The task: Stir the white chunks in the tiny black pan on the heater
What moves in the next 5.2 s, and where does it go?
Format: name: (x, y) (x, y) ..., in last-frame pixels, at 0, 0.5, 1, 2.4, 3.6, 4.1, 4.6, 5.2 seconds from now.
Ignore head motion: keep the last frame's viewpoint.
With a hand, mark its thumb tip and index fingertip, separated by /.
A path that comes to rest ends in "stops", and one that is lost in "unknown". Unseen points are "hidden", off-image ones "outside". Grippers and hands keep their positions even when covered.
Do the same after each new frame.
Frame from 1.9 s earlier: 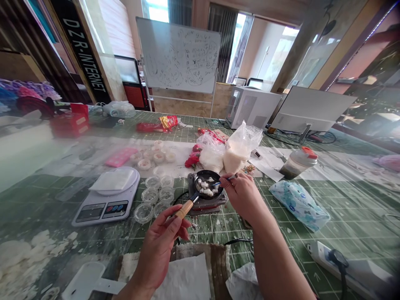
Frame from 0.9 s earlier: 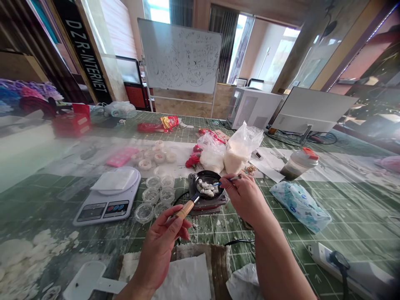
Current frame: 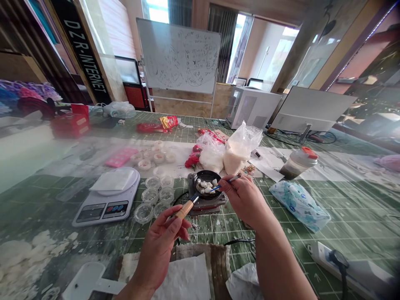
right hand: (223, 182)/(222, 192) (223, 181)/(223, 192) (222, 181)/(220, 190) (222, 182)/(222, 193) (223, 180)/(221, 188) (219, 182)/(215, 183) (223, 179)/(221, 187) (224, 179)/(223, 188)

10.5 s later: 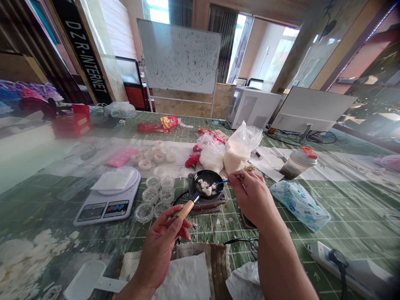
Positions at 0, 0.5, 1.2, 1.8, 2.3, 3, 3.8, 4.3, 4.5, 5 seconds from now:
thin blue stirring spoon: (224, 182) (221, 182) (223, 184) (219, 179) (218, 183) (220, 181) (216, 181) (218, 180) (217, 183) (215, 184)
right hand: (232, 176)/(229, 183) (228, 179)/(223, 184) (227, 179)/(225, 186) (225, 178)/(221, 181) (225, 180)/(221, 186) (229, 178)/(224, 181) (224, 179)/(218, 181) (225, 178)/(218, 180) (224, 180)/(218, 182) (223, 182)/(219, 186)

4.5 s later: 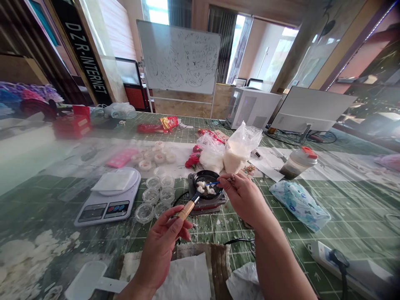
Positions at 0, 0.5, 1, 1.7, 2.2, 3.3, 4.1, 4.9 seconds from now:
thin blue stirring spoon: (217, 183) (215, 184) (224, 184) (221, 179) (226, 176) (220, 185) (214, 186) (223, 181)
right hand: (224, 180)/(218, 182) (223, 182)/(219, 186) (230, 178)/(228, 183) (228, 178)/(225, 183) (231, 174)/(228, 177) (226, 181)/(221, 185) (222, 182)/(217, 186) (232, 177)/(228, 181)

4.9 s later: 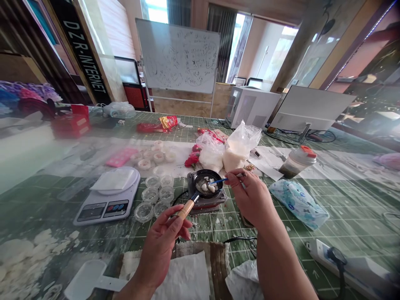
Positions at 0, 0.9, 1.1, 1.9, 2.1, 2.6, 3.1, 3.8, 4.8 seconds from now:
thin blue stirring spoon: (221, 180) (223, 183) (223, 183) (220, 181) (219, 182) (221, 180) (217, 184) (216, 188) (220, 175)
right hand: (230, 176)/(226, 179) (231, 177)/(229, 181) (228, 177)/(227, 184) (227, 177)/(225, 183) (225, 177)/(222, 183) (226, 177)/(224, 183) (224, 178)/(221, 184) (220, 182)/(217, 187) (227, 172)/(223, 176)

